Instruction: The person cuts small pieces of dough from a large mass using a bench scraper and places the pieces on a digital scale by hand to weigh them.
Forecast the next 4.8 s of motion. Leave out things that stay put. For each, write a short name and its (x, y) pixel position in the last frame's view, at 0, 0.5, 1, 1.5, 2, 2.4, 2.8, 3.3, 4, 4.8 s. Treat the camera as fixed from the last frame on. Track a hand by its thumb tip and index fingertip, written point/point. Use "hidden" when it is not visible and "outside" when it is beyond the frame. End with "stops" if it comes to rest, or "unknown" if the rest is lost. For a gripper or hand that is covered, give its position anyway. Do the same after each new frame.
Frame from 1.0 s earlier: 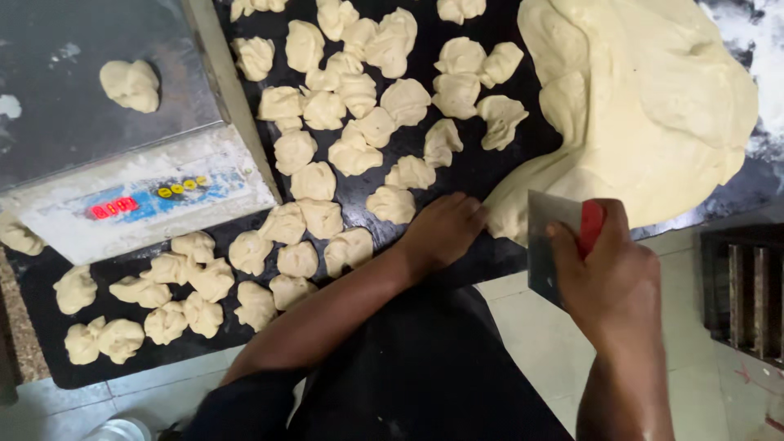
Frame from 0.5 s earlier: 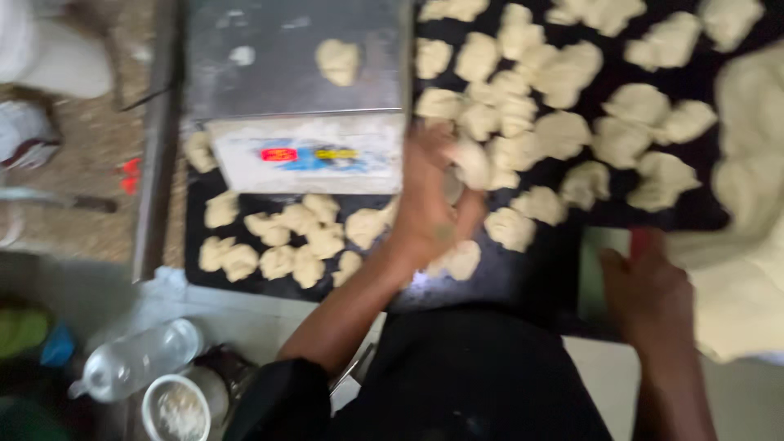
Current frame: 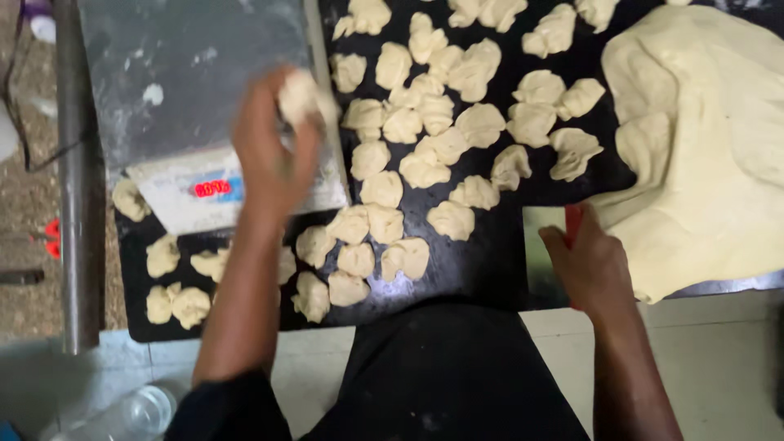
metal bench scraper with red handle: (551, 249) (621, 325) (618, 200) (633, 236) (570, 301) (532, 260) (515, 232) (560, 309) (537, 257) (545, 288)
small rounded dough piece: (301, 98) (425, 224) (433, 225) stops
triangular dough piece: hidden hidden hidden (525, 267) (512, 273) (506, 275) (471, 257) (259, 47) stops
left hand: (311, 110)/(297, 72) (416, 214)/(414, 195) (545, 267)/(548, 250) (501, 268)/(491, 223) (495, 300)/(499, 275) (483, 284)/(490, 263) (461, 258)/(468, 241) (390, 198)/(390, 185) (486, 267)/(494, 256) (368, 164)/(378, 155)
right hand: (544, 228)/(574, 212) (626, 302)/(651, 303) (601, 205)/(624, 188) (633, 215)/(669, 205) (564, 283)/(592, 273) (519, 267)/(540, 261) (509, 236)/(527, 226) (559, 286)/(593, 270) (536, 250)/(560, 236) (544, 266)/(575, 248)

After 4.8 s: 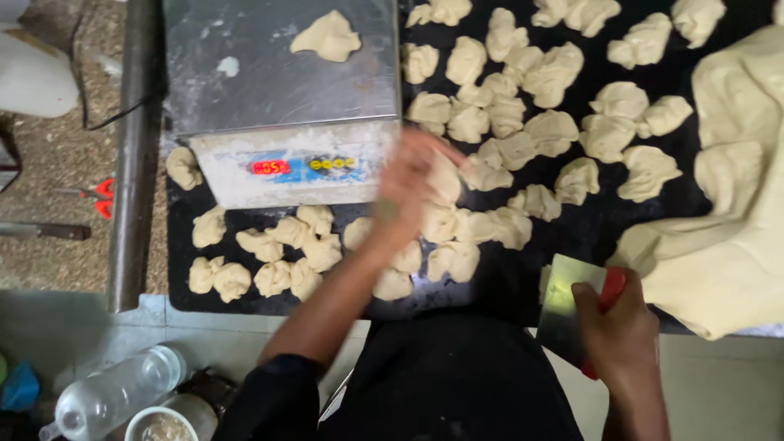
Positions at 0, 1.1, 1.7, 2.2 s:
metal bench scraper with red handle: (578, 309) (608, 355) (630, 394) (659, 309)
small tapered dough scrap: (545, 283) (545, 283) (567, 274) (559, 285)
left hand: (429, 157)/(439, 149) outside (574, 294)/(595, 273) (563, 302)/(566, 298)
right hand: (581, 287)/(613, 273) (620, 334)/(649, 327) (646, 379)/(668, 377) (657, 300)/(684, 296)

